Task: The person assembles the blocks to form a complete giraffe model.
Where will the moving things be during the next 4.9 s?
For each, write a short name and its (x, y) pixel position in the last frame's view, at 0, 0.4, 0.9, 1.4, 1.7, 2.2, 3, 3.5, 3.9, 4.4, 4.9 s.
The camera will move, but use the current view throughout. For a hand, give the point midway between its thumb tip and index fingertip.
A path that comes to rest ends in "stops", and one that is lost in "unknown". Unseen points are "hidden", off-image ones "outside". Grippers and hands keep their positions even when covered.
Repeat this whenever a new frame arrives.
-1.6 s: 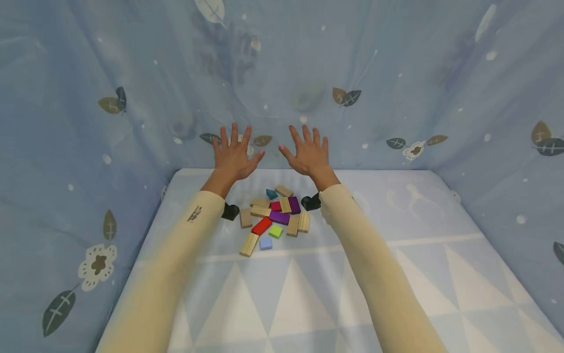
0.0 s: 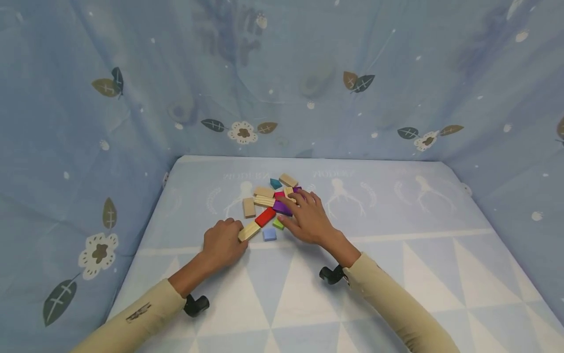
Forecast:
striped wooden block: (248, 231) (252, 243) (262, 268) stops
plain wooden block: (248, 207) (248, 207) (248, 207) (248, 207) (246, 205) (245, 204) (257, 226) (262, 245) (262, 252) stops
left hand: (242, 239) (245, 249) (253, 273) (254, 274) (254, 274) (253, 274) (255, 260) (255, 258) (255, 262) stops
right hand: (276, 209) (281, 209) (282, 209) (258, 203) (245, 209) (245, 210) (260, 228) (264, 246) (264, 254) (282, 225) (297, 217)

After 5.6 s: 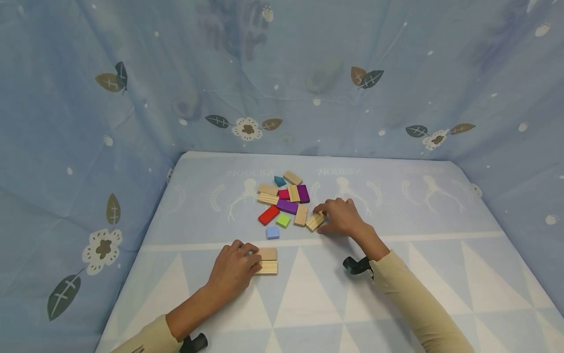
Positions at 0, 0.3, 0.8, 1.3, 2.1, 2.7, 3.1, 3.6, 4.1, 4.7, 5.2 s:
striped wooden block: (316, 221) (316, 225) (301, 246) (290, 262) stops
plain wooden block: (301, 215) (301, 215) (301, 215) (301, 215) (301, 215) (301, 211) (305, 210) (307, 221) (288, 246) (286, 255) (286, 254)
right hand: (313, 224) (316, 227) (302, 249) (292, 266) (288, 269) (296, 210) (302, 211) (304, 221) (289, 246) (280, 257) (280, 264)

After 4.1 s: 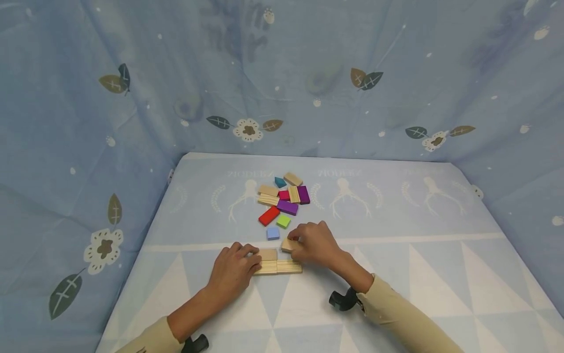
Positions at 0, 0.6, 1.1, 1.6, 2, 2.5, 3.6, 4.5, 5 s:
purple rectangular block: (288, 208) (288, 208) (288, 208) (288, 208) (288, 208) (286, 207) (304, 234) (294, 290) (290, 292)
right hand: (290, 246) (280, 257) (280, 264) (279, 244) (290, 211) (290, 211) (305, 239) (293, 298) (292, 300)

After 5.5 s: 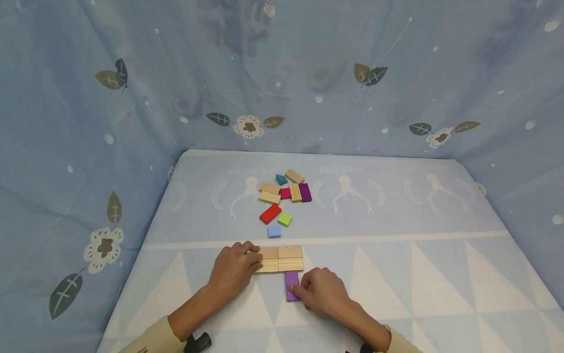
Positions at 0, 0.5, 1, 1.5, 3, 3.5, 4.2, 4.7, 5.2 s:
lime green square block: (285, 219) (285, 219) (285, 219) (285, 219) (293, 313) (295, 323) (294, 316) (294, 312) (294, 310)
right hand: (294, 295) (295, 291) (285, 280) (286, 242) (292, 316) (294, 328) (294, 322) (294, 318) (289, 311)

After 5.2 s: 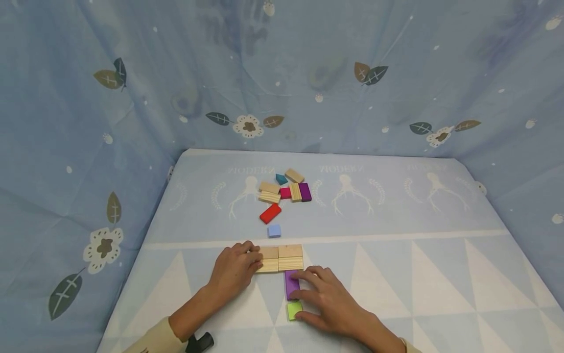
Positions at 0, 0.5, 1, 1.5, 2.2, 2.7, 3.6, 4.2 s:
plain wooden block: (270, 187) (270, 187) (270, 187) (270, 187) (272, 188) (259, 188) (255, 214) (261, 284)
left hand: (259, 263) (259, 263) (259, 261) (267, 213) (261, 191) (251, 193) (254, 217) (259, 282)

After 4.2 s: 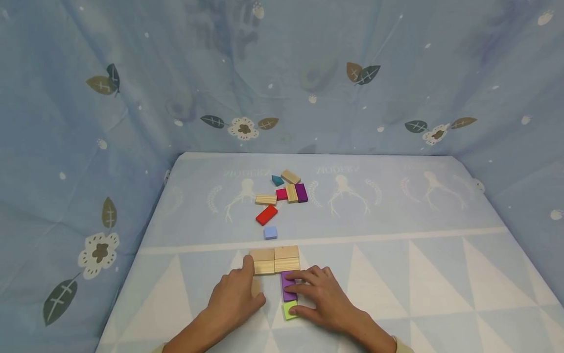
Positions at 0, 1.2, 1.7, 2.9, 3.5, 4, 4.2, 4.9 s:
light blue square block: (271, 232) (271, 232) (271, 232) (271, 228) (264, 271) (262, 314) stops
left hand: (254, 284) (266, 284) (260, 254) (269, 233) (264, 276) (260, 319) stops

